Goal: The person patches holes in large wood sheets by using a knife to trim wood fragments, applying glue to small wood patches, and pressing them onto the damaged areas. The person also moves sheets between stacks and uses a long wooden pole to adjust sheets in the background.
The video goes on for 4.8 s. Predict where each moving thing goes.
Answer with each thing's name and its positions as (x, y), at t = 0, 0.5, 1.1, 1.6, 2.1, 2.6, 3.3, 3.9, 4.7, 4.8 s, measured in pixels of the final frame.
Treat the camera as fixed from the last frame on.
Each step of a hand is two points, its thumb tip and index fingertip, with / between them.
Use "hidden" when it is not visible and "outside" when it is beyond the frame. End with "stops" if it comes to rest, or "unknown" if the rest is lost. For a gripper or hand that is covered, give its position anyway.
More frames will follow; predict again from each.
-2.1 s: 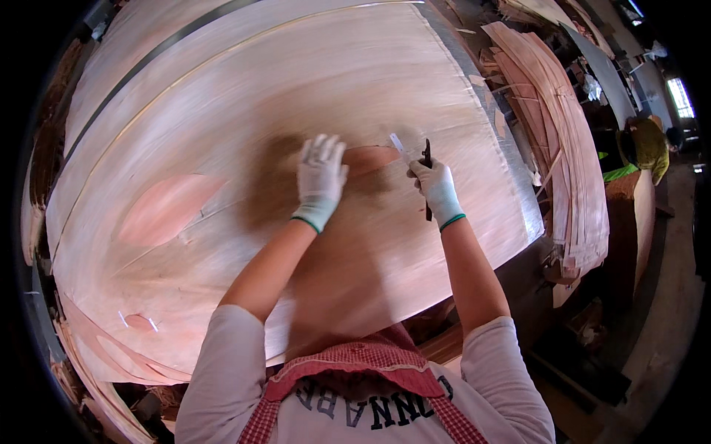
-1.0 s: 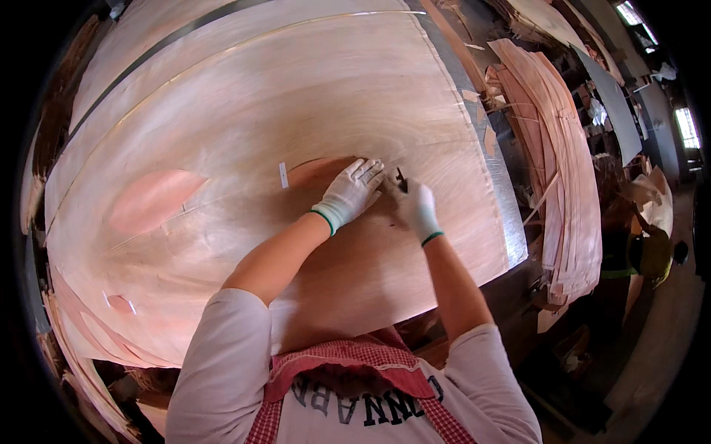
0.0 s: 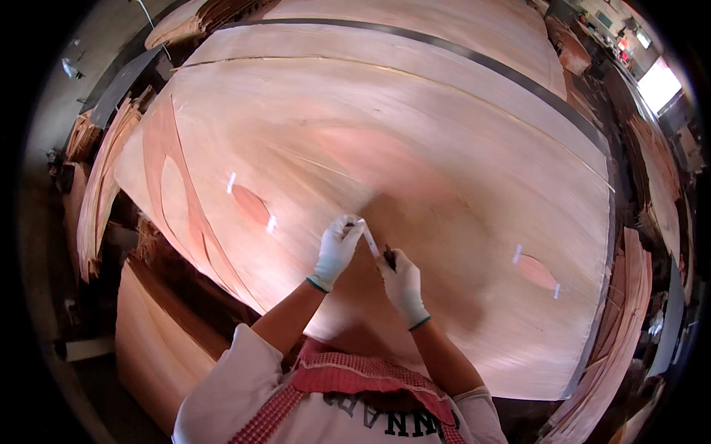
black knife: (390, 259) (329, 160) (394, 160) (425, 226) (478, 225) (477, 230) (350, 290) (234, 260) (140, 249) (140, 241)
long reddish veneer offcut: (178, 200) (178, 200) (178, 200) (178, 200) (178, 200) (178, 200) (168, 193) (147, 207) (120, 187) (118, 189)
white tape strip: (369, 236) (317, 148) (380, 138) (427, 208) (467, 214) (471, 208) hidden hidden hidden hidden
left hand: (361, 225)/(360, 223) (314, 125)/(311, 121) (363, 139)/(371, 125) (401, 210)/(418, 198) (388, 190)/(398, 181) (323, 181)/(331, 176) (180, 256)/(175, 263) (168, 259)/(172, 253) (134, 231)/(143, 231) (131, 234)/(139, 234)
right hand: (381, 259)/(386, 262) (319, 154)/(319, 161) (384, 143)/(386, 156) (420, 209)/(417, 216) (473, 208)/(472, 214) (471, 208)/(469, 217) (342, 262)/(341, 269) (226, 253)/(231, 260) (136, 250)/(141, 242) (136, 242)/(142, 237)

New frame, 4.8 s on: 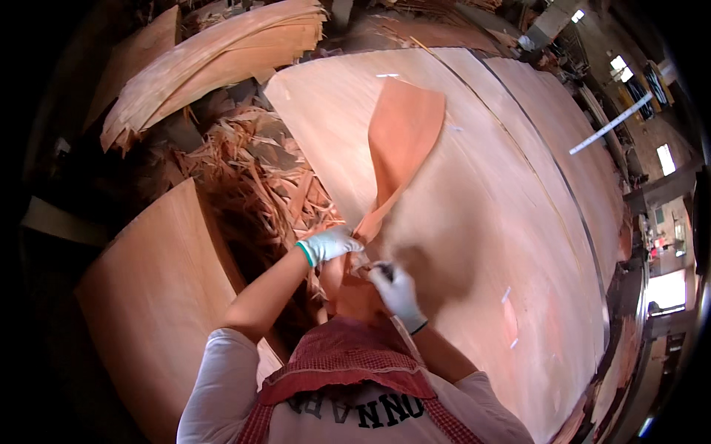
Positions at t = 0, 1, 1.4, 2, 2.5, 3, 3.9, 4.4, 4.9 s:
black knife: (384, 271) (366, 67) (375, 113) (331, 80) (328, 81) (311, 61) (283, 34) (316, 40) (362, 48)
long reddish veneer offcut: (394, 172) (328, 44) (375, 64) (370, 95) (371, 94) (378, 100) (277, 22) outside outside
left hand: (369, 249)/(369, 249) (239, 62)/(239, 55) (298, 56)/(300, 55) (303, 87)/(307, 86) (356, 53)/(362, 47) (369, 79)/(369, 81) (244, 10)/(245, 12) outside outside
right hand: (381, 271)/(386, 266) (371, 52)/(379, 54) (387, 94)/(382, 101) (325, 77)/(330, 69) (323, 76)/(329, 70) (296, 75)/(301, 75) (280, 33)/(277, 36) (314, 38)/(314, 42) (359, 45)/(359, 47)

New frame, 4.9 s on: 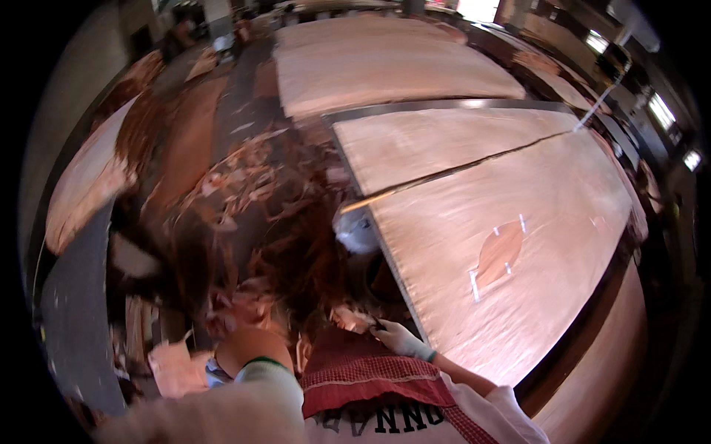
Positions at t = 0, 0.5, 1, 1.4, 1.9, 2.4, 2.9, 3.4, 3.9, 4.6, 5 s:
black knife: (378, 326) (407, 281) (384, 243) (416, 180) (465, 286) (419, 261) (445, 275) outside outside hidden hidden
large patched veneer sheet: (528, 211) (528, 211) (502, 184) (505, 164) (526, 227) (529, 218) (547, 254) (585, 342) (606, 401) outside outside
long bamboo pole: (478, 162) (476, 148) (468, 112) (468, 112) (381, 189) (378, 166) (471, 354) outside outside hidden hidden
right hand: (373, 332)/(369, 331) (400, 277)/(392, 278) (379, 241)/(375, 245) (414, 158)/(416, 166) (462, 279)/(462, 280) (412, 252)/(413, 258) (444, 268)/(446, 275) (556, 437)/(550, 437) outside unknown

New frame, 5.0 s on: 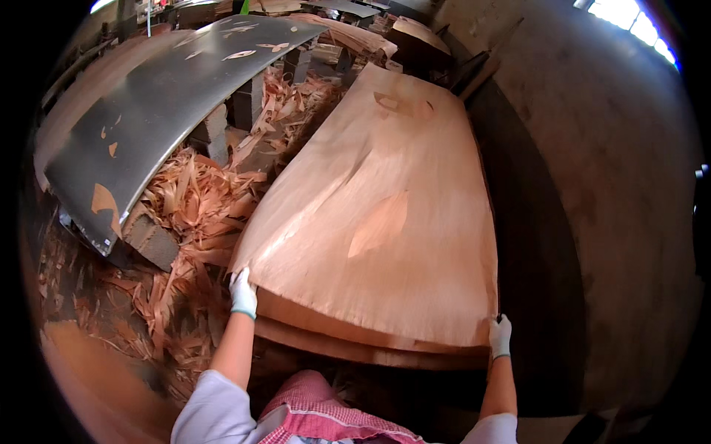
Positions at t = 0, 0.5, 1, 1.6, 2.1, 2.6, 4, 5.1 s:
black knife: (499, 320) (505, 320) (497, 320) (492, 321) (477, 329) (467, 333) (468, 351) (510, 336)
large patched veneer sheet: (383, 205) (393, 216) (389, 232) (377, 244) (372, 248) (364, 296) (380, 264) (389, 225)
long bamboo pole: hidden hidden hidden (490, 355) (471, 361) (461, 361) hidden (517, 252)
left hand: (245, 267)/(243, 264) (269, 282)/(268, 279) (294, 299)/(289, 297) (300, 315)/(298, 317) (289, 315)/(287, 316) (281, 319)/(275, 321) (318, 327)/(304, 325) (382, 348)/(378, 336)
right hand: (492, 316)/(494, 318) (500, 317)/(504, 316) (494, 316)/(498, 316) (488, 319)/(495, 319) (471, 328)/(475, 328) (462, 332)/(468, 335) (462, 347)/(472, 348) (508, 332)/(511, 337)

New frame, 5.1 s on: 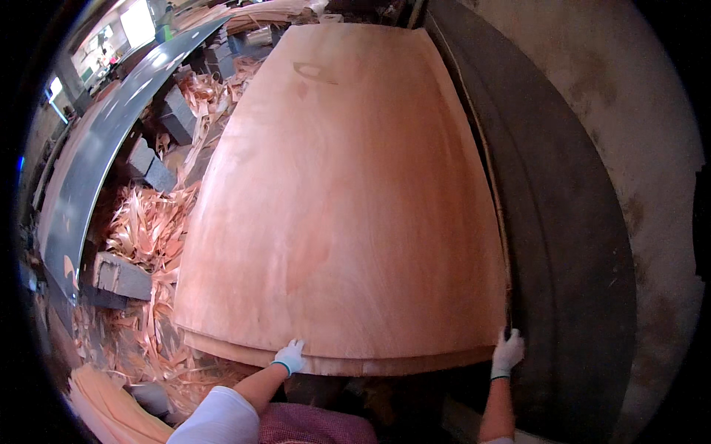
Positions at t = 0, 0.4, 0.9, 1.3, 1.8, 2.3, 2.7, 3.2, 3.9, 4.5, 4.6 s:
black knife: (508, 334) (335, 353) (324, 386) (264, 377) (224, 404) (142, 321) (100, 296) (109, 306) (97, 307) (110, 263) (104, 261)
large patched veneer sheet: (344, 189) (317, 173) stops
long bamboo pole: (493, 189) (331, 148) (193, 199) (159, 188) (132, 271) (117, 299) (104, 284) (112, 284) (101, 260) (95, 253) (88, 247)
left hand: (303, 358)/(301, 342) (335, 272)/(345, 284) (191, 313)/(195, 320) (151, 315)/(156, 322) (142, 402)/(142, 404) (118, 397)/(118, 396) (86, 389)/(84, 387) (88, 377)/(87, 377) (97, 389)/(100, 389) (84, 349)/(88, 350) (81, 333)/(82, 337)
right hand: (503, 329)/(511, 335) (324, 352)/(325, 348) (314, 382)/(316, 384) (257, 375)/(261, 377) (216, 395)/(219, 398) (131, 292)/(138, 294) (100, 287)/(100, 294) (107, 304)/(108, 311) (94, 297)/(97, 302) (107, 257)/(110, 265) (100, 256)/(104, 259)

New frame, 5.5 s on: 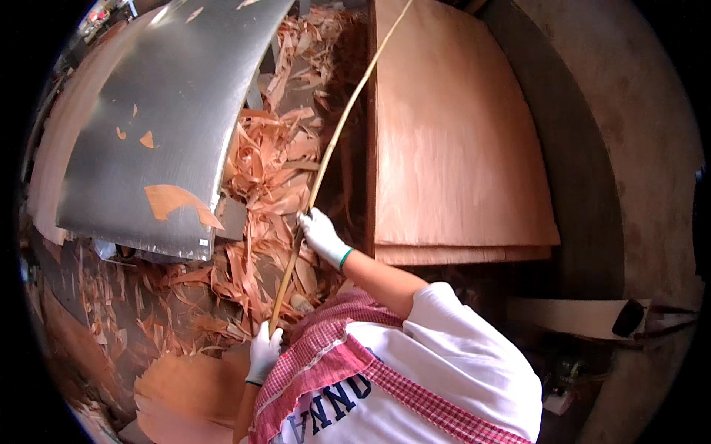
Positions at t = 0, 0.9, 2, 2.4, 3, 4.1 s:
black knife: (302, 228) (349, 217) (335, 228) (267, 189) (153, 270) hidden
long bamboo pole: (322, 172) (382, 182) (342, 215) (258, 193) (73, 275) hidden
small curved veneer scrap: (178, 201) (178, 201) (178, 201) (178, 201) (136, 293) hidden
left hand: (280, 330)/(277, 332) (282, 336)/(276, 337) (295, 325)/(287, 327) (237, 346)/(229, 342) (129, 378)/(135, 385) (54, 331)/(57, 334)
right hand: (299, 214)/(303, 221) (354, 204)/(355, 211) (326, 219)/(325, 227) (259, 190)/(258, 197) (151, 264)/(153, 263) unknown

